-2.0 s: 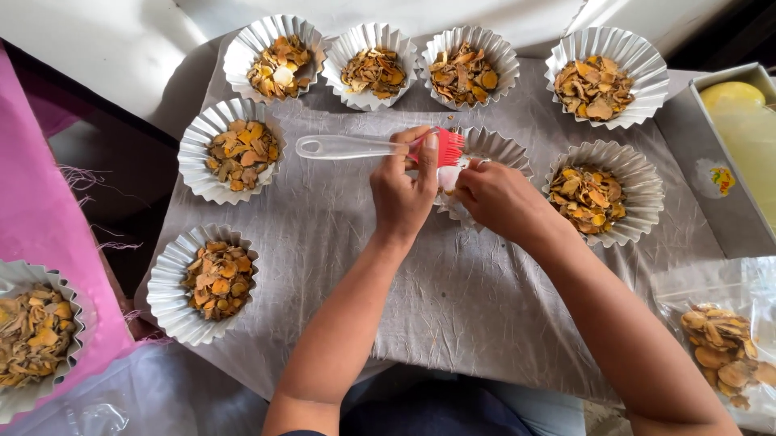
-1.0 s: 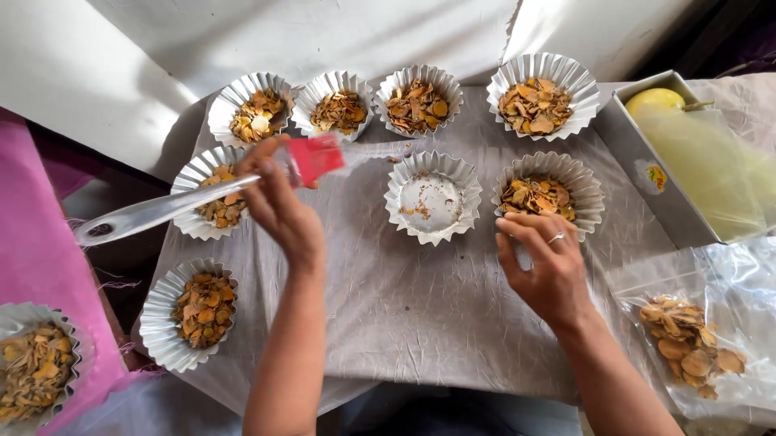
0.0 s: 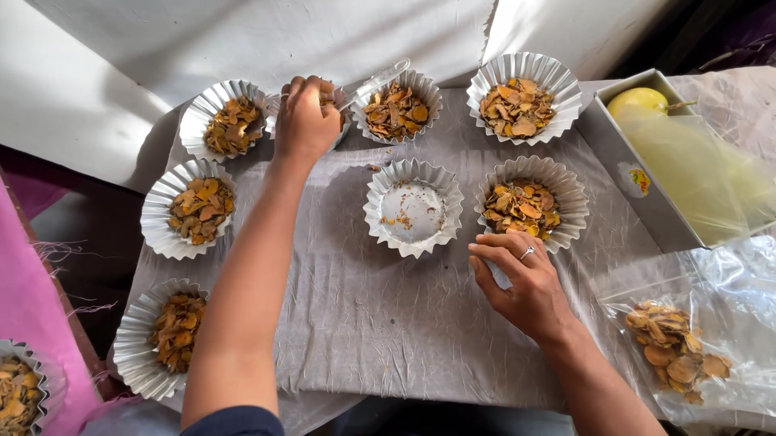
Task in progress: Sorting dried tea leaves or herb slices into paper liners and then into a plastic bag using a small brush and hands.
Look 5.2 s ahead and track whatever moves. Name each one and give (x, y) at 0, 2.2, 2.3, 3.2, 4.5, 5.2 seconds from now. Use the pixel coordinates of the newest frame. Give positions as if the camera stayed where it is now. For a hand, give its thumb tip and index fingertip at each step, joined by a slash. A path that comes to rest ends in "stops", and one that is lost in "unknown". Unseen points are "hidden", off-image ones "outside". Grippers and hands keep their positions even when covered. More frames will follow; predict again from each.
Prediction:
red silicone brush with clear handle: (355, 96) (343, 107) stops
fluted metal cup of dried slices: (161, 338) (161, 338) (161, 338) (288, 278) (310, 207) (310, 207)
fluted metal cup: (531, 203) (531, 203) (531, 203) (531, 203) (409, 191) (405, 191)
small clear zip bag: hidden hidden hidden hidden (768, 152) (530, 259)
bunch of dried orange herb slices: (520, 210) (520, 210) (520, 210) (520, 210) (410, 195) (405, 199)
right hand: (474, 260)/(472, 250) (514, 290)/(519, 231) (514, 288)/(518, 231) (511, 286)/(517, 230) outside (512, 347)/(619, 218)

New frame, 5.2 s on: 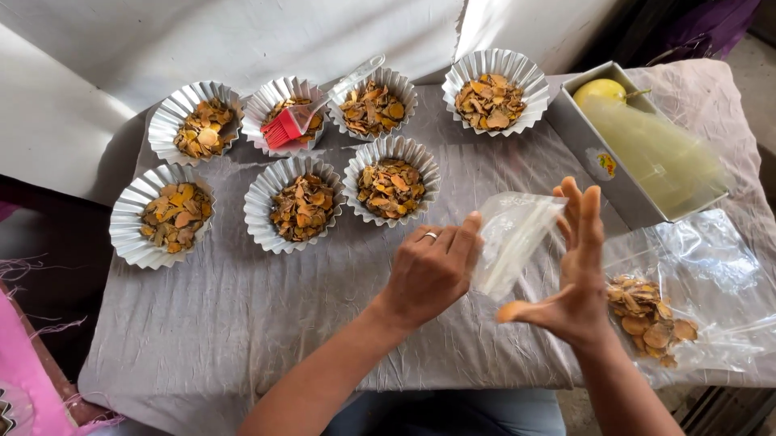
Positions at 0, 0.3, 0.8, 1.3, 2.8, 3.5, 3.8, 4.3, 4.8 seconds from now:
fluted metal cup: (390, 180) (390, 180) (390, 180) (390, 180) (401, 182) (417, 198) (405, 203) stops
small clear zip bag: (515, 240) (516, 251) (497, 258) (480, 257) (489, 188) (489, 193) (488, 192) (480, 192) (475, 193)
bunch of dried orange herb slices: (390, 189) (390, 189) (390, 189) (390, 189) (411, 193) (431, 208) (427, 208) (420, 190) (424, 192)
left hand: (477, 235)/(478, 214) (507, 290)/(493, 219) (493, 296)/(498, 235) (444, 262)/(490, 249) (399, 217)/(405, 184) (426, 219)/(421, 199) (420, 205)/(422, 196) (433, 182)/(430, 177) (440, 180)/(436, 175)
right hand: (505, 324)/(596, 192) (472, 300)/(557, 194) (457, 295)/(487, 230) (463, 277)/(478, 223) (453, 216)/(485, 151) (452, 225)/(472, 162) (451, 226)/(474, 162) (441, 226)/(462, 162) (433, 225)/(457, 161)

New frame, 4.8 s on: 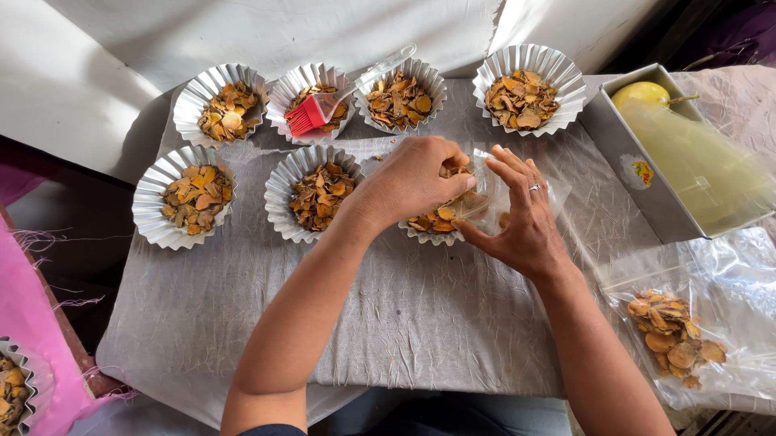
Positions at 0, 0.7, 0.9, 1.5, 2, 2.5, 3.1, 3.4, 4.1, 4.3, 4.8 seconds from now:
small clear zip bag: (503, 194) (495, 192) (496, 192) (519, 188) (517, 196) (497, 193) (489, 196) (485, 196) (499, 177) (498, 165) (505, 164)
bunch of dried orange herb slices: (451, 189) (465, 197) (460, 197) (451, 202) (453, 203) (436, 188) (454, 192) (471, 197) (489, 190) (493, 179) (503, 180)
left hand: (468, 178)/(464, 172) (468, 175)/(491, 151) (457, 200)/(466, 172) (452, 196)/(458, 174) (437, 203)/(442, 186) (447, 194)/(443, 184) (453, 180)/(456, 169) (474, 171)/(473, 177) (458, 199)/(475, 162) (464, 191)/(465, 144) (457, 192)/(452, 180)
right hand: (456, 223)/(487, 159) (459, 227)/(513, 148) (464, 227)/(515, 148) (482, 214)/(559, 138) (480, 222)/(524, 152) (464, 223)/(494, 151) (454, 230)/(488, 157) (450, 227)/(499, 147) (517, 184)/(603, 130) (569, 173)/(539, 155) (576, 172)/(562, 166)

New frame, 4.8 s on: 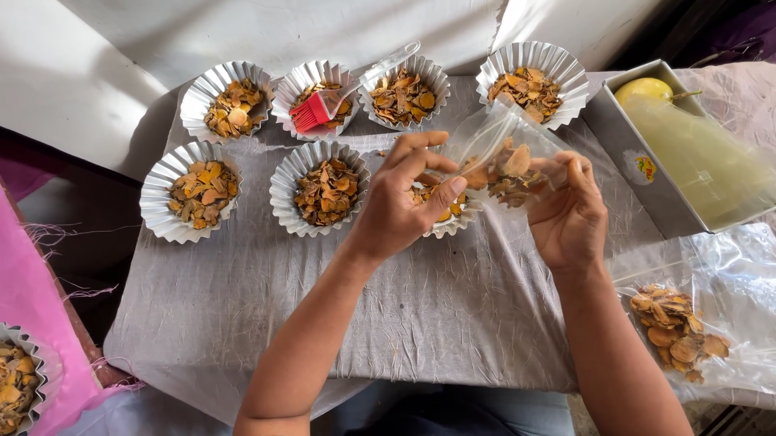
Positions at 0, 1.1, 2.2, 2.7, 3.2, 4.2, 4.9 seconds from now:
small clear zip bag: (509, 157) (523, 190) (516, 197) (498, 185) (491, 185) (519, 178) (524, 180)
bunch of dried orange herb slices: (507, 173) (524, 193) (517, 202) (507, 203) (492, 201) (520, 181) (527, 185)
left hand: (462, 184)/(456, 173) (459, 211)/(457, 189) (432, 196)/(439, 186) (446, 168)/(446, 161) (458, 173)/(453, 164) (469, 160)/(491, 146) (418, 216)/(427, 193)
right hand: (580, 166)/(566, 160) (479, 216)/(549, 144) (479, 228)/(531, 150) (465, 221)/(512, 144) (450, 216)/(504, 144) (472, 218)/(560, 126) (479, 208)/(551, 133)

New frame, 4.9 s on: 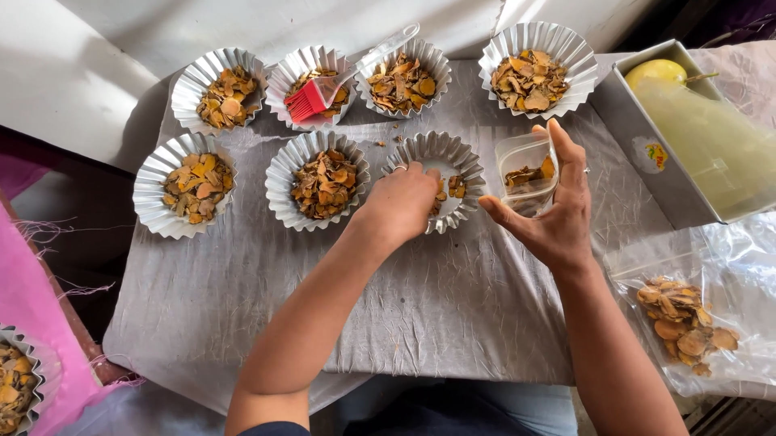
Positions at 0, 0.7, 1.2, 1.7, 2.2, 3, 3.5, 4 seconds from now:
small clear zip bag: (526, 172) (533, 172) (512, 187) (494, 185) (487, 188) (547, 169) (531, 173) (528, 174)
bunch of dried orange herb slices: (529, 177) (536, 176) (513, 189) (496, 194) (490, 202) (546, 169) (532, 174) (528, 177)
left hand: (416, 208)/(426, 185) (437, 201)/(446, 179) (429, 199)/(447, 184) (431, 171)/(437, 165) (478, 171)/(473, 172) (455, 201)/(458, 191) (417, 200)/(430, 181) (428, 197)/(437, 182)
right hand: (478, 202)/(555, 122) (487, 201)/(563, 121) (474, 219)/(526, 133) (458, 219)/(506, 136) (446, 218)/(497, 140) (494, 191)/(583, 121) (483, 198)/(564, 121) (479, 203)/(556, 125)

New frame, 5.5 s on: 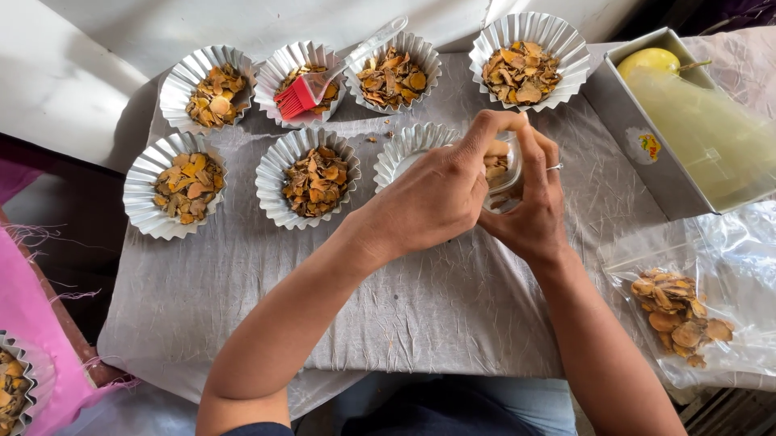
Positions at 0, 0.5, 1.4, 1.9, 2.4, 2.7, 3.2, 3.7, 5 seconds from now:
small clear zip bag: (503, 170) (519, 158) (505, 166) (499, 168) (501, 175) (501, 169) (504, 168) (497, 169) (456, 218)
bunch of dried orange herb slices: (496, 167) (519, 160) (505, 166) (499, 169) (497, 172) (501, 170) (503, 170) (496, 172) (448, 221)
left hand: (478, 176)/(522, 137) (446, 177)/(443, 176) (404, 183)/(426, 174) (438, 148)/(434, 152) (482, 167)/(508, 150) (465, 160)/(475, 138) (421, 192)/(440, 185) (432, 150)/(428, 154) (433, 247)/(427, 250)
right hand: (469, 189)/(524, 125) (476, 187)/(555, 109) (466, 197)/(535, 121) (460, 201)/(530, 123) (463, 197)/(525, 125) (463, 203)/(533, 122) (463, 202)/(535, 122) (458, 206)/(525, 125) (505, 216)/(487, 175)

